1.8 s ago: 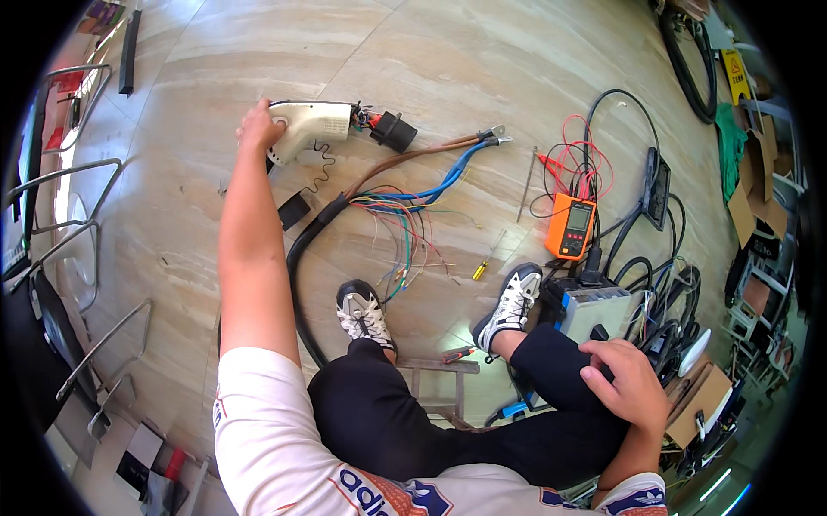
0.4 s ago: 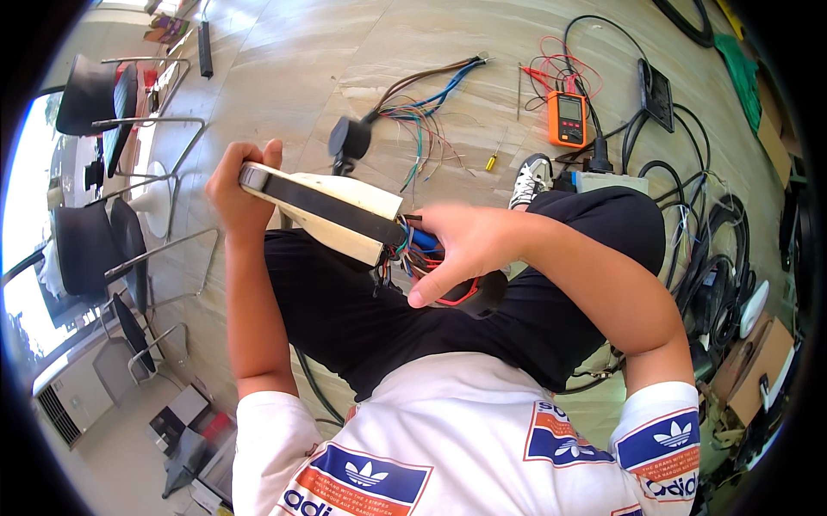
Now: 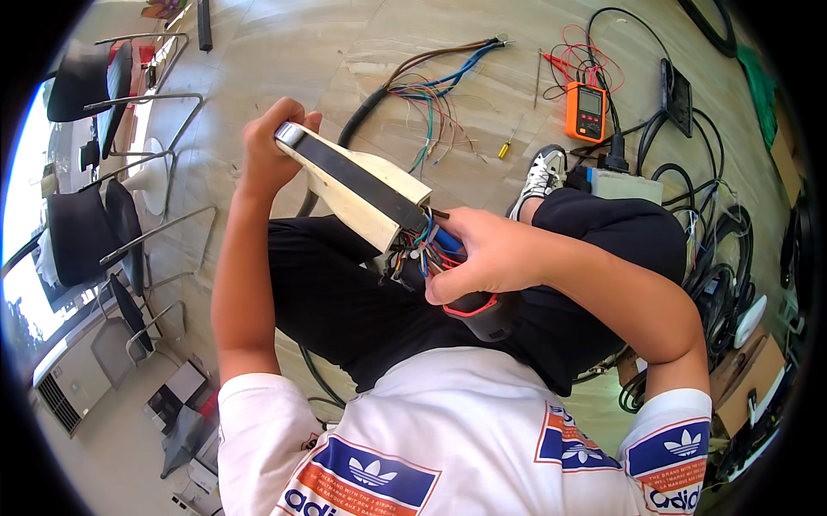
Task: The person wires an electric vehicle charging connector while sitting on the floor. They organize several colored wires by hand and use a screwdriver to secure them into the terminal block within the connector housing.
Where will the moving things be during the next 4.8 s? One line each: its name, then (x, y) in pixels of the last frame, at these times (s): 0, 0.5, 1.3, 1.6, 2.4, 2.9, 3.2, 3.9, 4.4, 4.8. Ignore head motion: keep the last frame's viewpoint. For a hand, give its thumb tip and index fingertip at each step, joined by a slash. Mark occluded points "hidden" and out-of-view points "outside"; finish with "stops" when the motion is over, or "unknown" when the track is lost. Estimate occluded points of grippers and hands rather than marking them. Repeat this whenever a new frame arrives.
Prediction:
white EV charging gun with black plug head: (375, 204) (397, 186) (391, 176) (417, 165) (422, 167) (424, 181) (422, 184) (352, 167) (343, 157) (331, 105)
left hand: (319, 112)/(297, 125) (359, 120)/(331, 125) (345, 116)/(337, 95) (384, 219)/(395, 185) (409, 230)/(405, 210) (395, 144)/(375, 157) (389, 145)/(399, 148) (272, 160)/(304, 118) (262, 149)/(292, 113) (271, 62)/(311, 75)
right hand: (435, 294)/(432, 265) (439, 291)/(437, 267) (422, 286)/(428, 263) (429, 261)/(434, 244) (425, 265)/(431, 243) (425, 272)/(434, 253) (441, 286)/(443, 258) (472, 266)/(448, 191) (467, 276)/(439, 168) (426, 274)/(401, 112)

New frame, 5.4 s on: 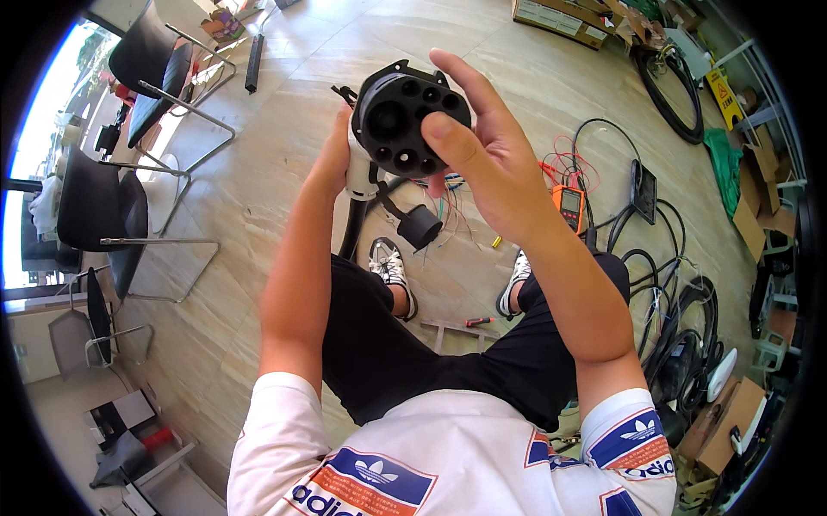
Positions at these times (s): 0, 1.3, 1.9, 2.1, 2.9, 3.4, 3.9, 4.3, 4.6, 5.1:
white EV charging gun with black plug head: (381, 129) (446, 145) (393, 114) (399, 119) (409, 140) (421, 154) (371, 135) (371, 147) (366, 120) (372, 108)
left hand: (345, 103)/(384, 113) (419, 121)/(444, 136) (333, 86)/(348, 105) (333, 82)/(337, 89) (330, 116)/(345, 144) (330, 134)/(346, 157) (306, 98)/(318, 103) (323, 91)/(349, 103) (343, 85)/(369, 97) (325, 78)/(345, 88)
right hand: (434, 119)/(432, 71) (504, 121)/(490, 91) (519, 140)/(516, 99) (505, 169)/(516, 108) (522, 202)/(523, 136) (526, 215)/(533, 142) (460, 233)/(470, 121) (403, 215)/(421, 105) (411, 141)/(440, 59) (490, 132)/(501, 72)

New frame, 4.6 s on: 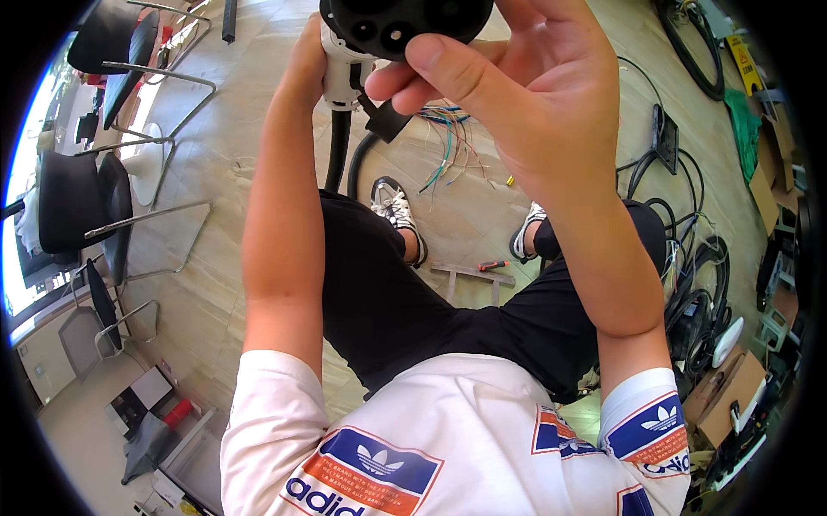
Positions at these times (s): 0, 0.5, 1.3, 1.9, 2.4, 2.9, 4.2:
white EV charging gun with black plug head: (355, 39) (363, 25) (378, 18) (372, 21) (384, 27) (394, 30) (409, 40)
left hand: (327, 7)/(360, 20) (303, 2)/(330, 12) (368, 30)/(323, 32) (358, 39)/(318, 36) (371, 44)/(338, 43) (375, 48)/(345, 47) (402, 61)/(355, 47)
right hand: (428, 38)/outside (535, 45)/outside (480, 68)/(460, 58) (466, 23)/(471, 30) (474, 25)/(520, 27) (485, 36)/(517, 32) (497, 50)/(498, 44)

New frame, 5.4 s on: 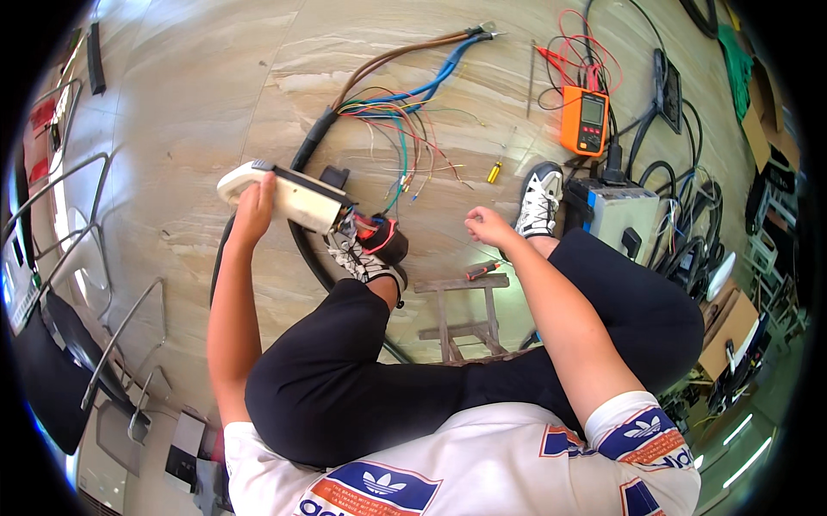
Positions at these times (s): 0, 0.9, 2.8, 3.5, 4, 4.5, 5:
white EV charging gun with black plug head: (304, 203) (300, 161) (312, 160) (312, 160) (312, 160) (304, 159) (305, 160)
red and black screwdriver: (483, 271) hidden (457, 237) (437, 247) (409, 187) (381, 168) (371, 167)
left hand: (267, 174)/(269, 197) (291, 148)/(283, 143) (386, 379)/(380, 352) (375, 409)/(359, 365) (331, 219)/(326, 204) (357, 172)/(350, 169) (360, 175)/(352, 164)
right hand: (464, 221)/(466, 217) (487, 236)/(483, 231) (435, 258)/(434, 253) (439, 223)/(442, 224) (411, 186)/(412, 192) (382, 166)/(395, 177) (373, 166)/(387, 175)

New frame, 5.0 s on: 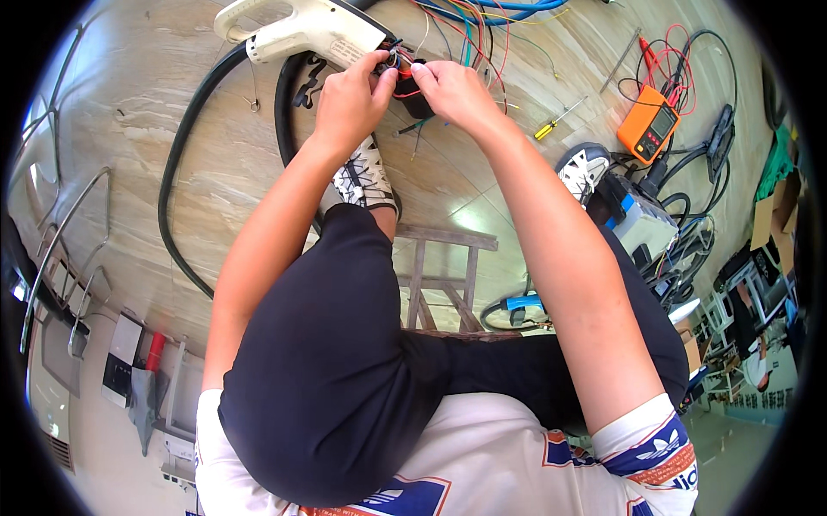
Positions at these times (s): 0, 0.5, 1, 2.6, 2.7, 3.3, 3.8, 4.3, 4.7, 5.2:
red and black screwdriver: (412, 67) (411, 66) (408, 65) (422, 49) (415, 43) (403, 48) (408, 49) (406, 52) (402, 55) (397, 56)
left hand: (394, 72)/(386, 57) (390, 74)/(385, 57) (385, 73)/(382, 56) (389, 66)/(387, 57) (391, 66)/(386, 59) (389, 72)/(380, 67) (388, 76)/(381, 68) (387, 77)/(379, 69) (383, 74)/(362, 61) (386, 76)/(365, 62)
right hand: (414, 66)/(423, 84) (415, 69)/(420, 87) (409, 66)/(415, 87) (426, 50)/(432, 55) (419, 45)/(427, 44) (411, 45)/(441, 49) (410, 47)/(440, 47) (409, 46)/(442, 44) (408, 54)/(436, 53) (400, 62)/(425, 60)

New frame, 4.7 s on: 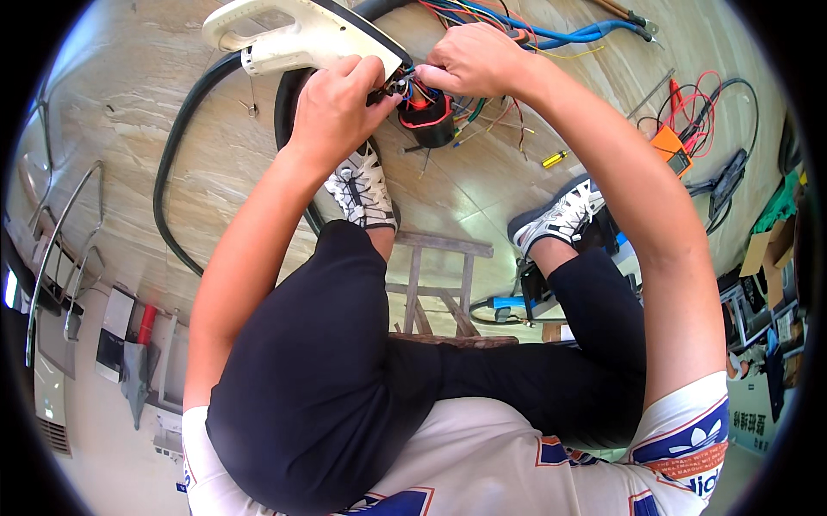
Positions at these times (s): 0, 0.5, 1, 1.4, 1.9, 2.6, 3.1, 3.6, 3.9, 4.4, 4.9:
red and black screwdriver: (416, 72) (411, 74) (512, 40) (515, 39) (524, 53) (433, 84) (424, 84) (418, 83) (407, 89) (465, 175) (419, 183)
left hand: (394, 97)/(372, 84) (397, 99)/(375, 85) (398, 98)/(379, 87) (398, 98)/(379, 86) (397, 95)/(381, 87) (393, 95)/(398, 84) (391, 96)/(392, 90) (391, 96)/(388, 91) (389, 95)/(385, 91) (395, 89)/(381, 87) (390, 89)/(377, 88)
right hand: (423, 74)/(453, 71) (413, 84)/(441, 79) (412, 88)/(436, 79) (413, 91)/(435, 82) (413, 86)/(430, 79) (440, 91)/(448, 97) (431, 92)/(435, 96) (423, 92)/(428, 95) (412, 97)/(420, 98) (408, 101)/(416, 125) (395, 100)/(388, 114)

